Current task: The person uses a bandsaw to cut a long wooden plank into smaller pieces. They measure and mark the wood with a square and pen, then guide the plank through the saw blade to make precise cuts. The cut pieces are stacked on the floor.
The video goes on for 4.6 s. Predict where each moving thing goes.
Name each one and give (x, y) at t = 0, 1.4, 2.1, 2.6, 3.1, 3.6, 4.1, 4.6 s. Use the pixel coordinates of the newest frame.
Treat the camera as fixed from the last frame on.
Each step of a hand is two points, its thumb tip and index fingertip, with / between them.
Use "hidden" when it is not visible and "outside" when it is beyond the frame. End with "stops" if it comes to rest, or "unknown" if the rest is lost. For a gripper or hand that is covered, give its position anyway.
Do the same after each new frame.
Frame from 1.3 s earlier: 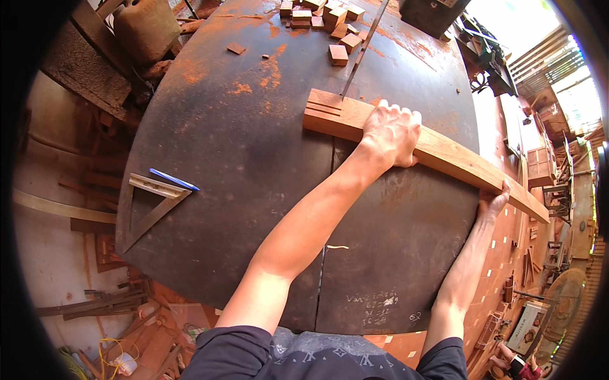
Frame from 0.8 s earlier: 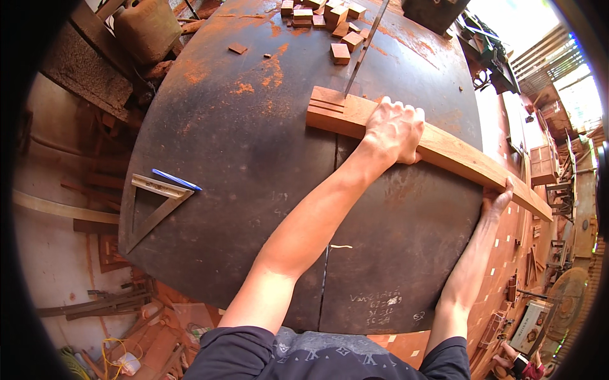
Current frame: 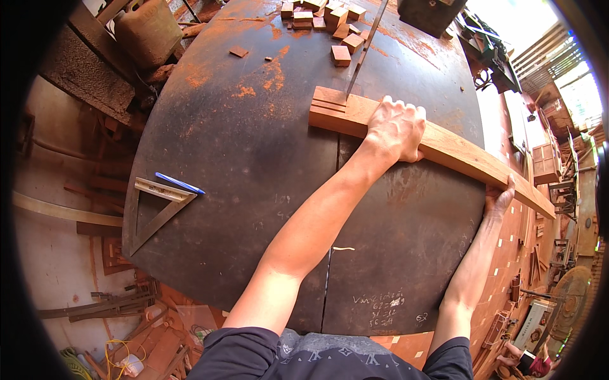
left hand: (418, 155)/(411, 122) (419, 151)/(413, 119) (420, 152)/(413, 119) (428, 149)/(422, 119) stops
right hand: (512, 175)/(505, 167) (512, 173)/(505, 166) (511, 171)/(504, 163) (514, 165)/(506, 151) stops

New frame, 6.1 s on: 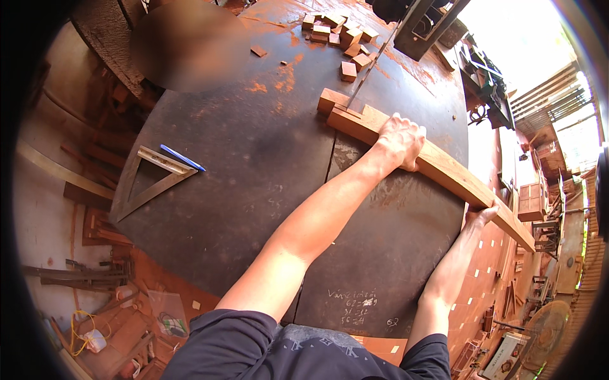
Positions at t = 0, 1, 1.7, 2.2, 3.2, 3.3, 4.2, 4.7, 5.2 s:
long wooden plank: (439, 167) (435, 175) (437, 168) (457, 183) (472, 202) (479, 209) (493, 211) (479, 198) (460, 208)
left hand: (415, 168)/(414, 139) (406, 177)/(405, 145) (399, 195)/(391, 163) (378, 196)/(375, 168) (390, 235)/(404, 197) (406, 261)/(431, 218) (486, 261)/(474, 246) (464, 231)/(452, 229) (431, 239)/(426, 244)
right hand: (497, 198)/(493, 183) (493, 198)/(482, 187) (480, 178)/(469, 174) (468, 180)/(450, 187) (458, 200)/(442, 200) (460, 208)/(446, 210) (474, 217)/(468, 221) (467, 248)/(461, 246) (446, 245)/(444, 244)

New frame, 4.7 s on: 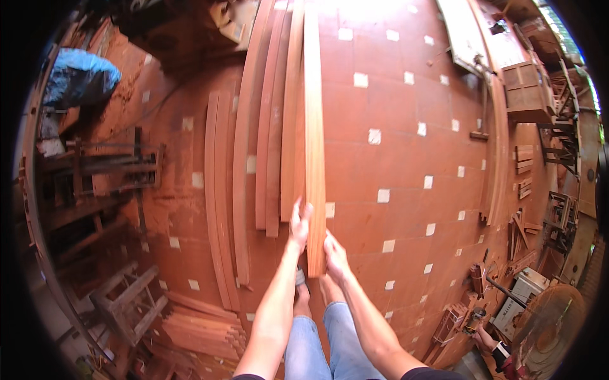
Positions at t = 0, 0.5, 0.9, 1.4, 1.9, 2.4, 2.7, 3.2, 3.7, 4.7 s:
long wooden plank: (315, 133) (320, 151) (304, 151) (303, 111) stops
left hand: (312, 207)/(301, 199) (287, 212)/(290, 217) (282, 223)/(285, 229) (247, 301)/(247, 305) (296, 298)/(291, 295) (357, 328)/(350, 322) (387, 343)/(379, 338) (441, 365)/(440, 360) (424, 370)/(421, 368) outside
right hand: (328, 237)/(327, 229) (317, 218)/(324, 213) (302, 208)/(309, 202) (352, 292)/(355, 285) (358, 346)/(356, 345) outside/(331, 379) outside outside outside (467, 334)/(470, 332)

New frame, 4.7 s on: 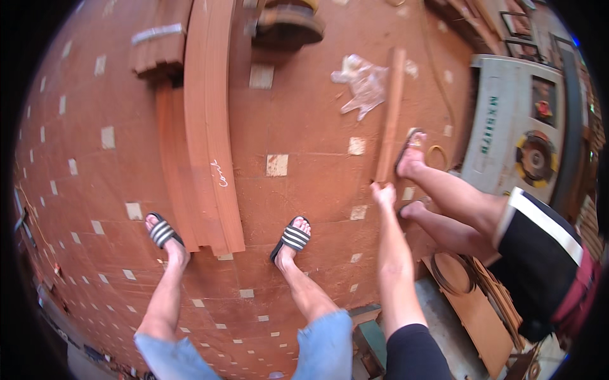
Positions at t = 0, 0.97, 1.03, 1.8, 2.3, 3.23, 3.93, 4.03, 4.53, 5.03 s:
short wooden plank with slotted ends: (391, 119) (278, 275) (230, 259) hidden hidden hidden hidden hidden hidden hidden
left hand: (132, 295)/(133, 293) (131, 363)/(132, 360) (109, 345)/(110, 342) unknown
right hand: (373, 182)/(386, 184) (271, 280)/(276, 283) (243, 279)/(246, 283) unknown

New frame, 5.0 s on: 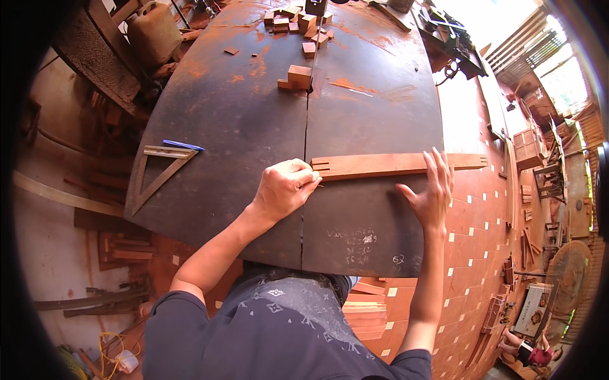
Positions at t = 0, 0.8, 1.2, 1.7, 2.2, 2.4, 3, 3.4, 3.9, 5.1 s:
short wooden plank with slotted ends: (400, 163) (376, 105) (374, 102) stops
left hand: (316, 178)/(314, 176) (295, 102)/(293, 99) (295, 101)/(293, 98) (296, 98)/(293, 97) (296, 98)/(294, 96) stops
right hand: (400, 182)/(427, 160) (363, 117)/(386, 102) stops

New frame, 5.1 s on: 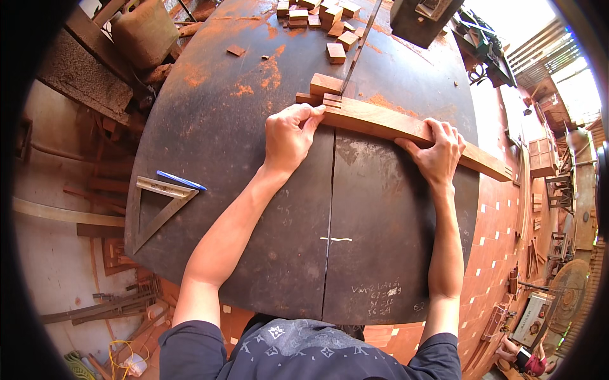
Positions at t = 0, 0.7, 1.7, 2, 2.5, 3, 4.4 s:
short wooden plank with slotted ends: (414, 130) (414, 129) (414, 132) (414, 131) (414, 129) (415, 130) (426, 126)
left hand: (320, 114)/(318, 111) (322, 110)/(319, 106) (319, 115)/(318, 112) (321, 113)/(319, 108) (322, 110)/(319, 106) (323, 110)/(320, 105) (362, 262)/(369, 257)
right hand: (397, 140)/(426, 123) (397, 138)/(427, 122) (398, 141)/(427, 124) (398, 140)/(427, 123) (398, 139)/(427, 122) (398, 138)/(427, 121) (409, 134)/(435, 118)

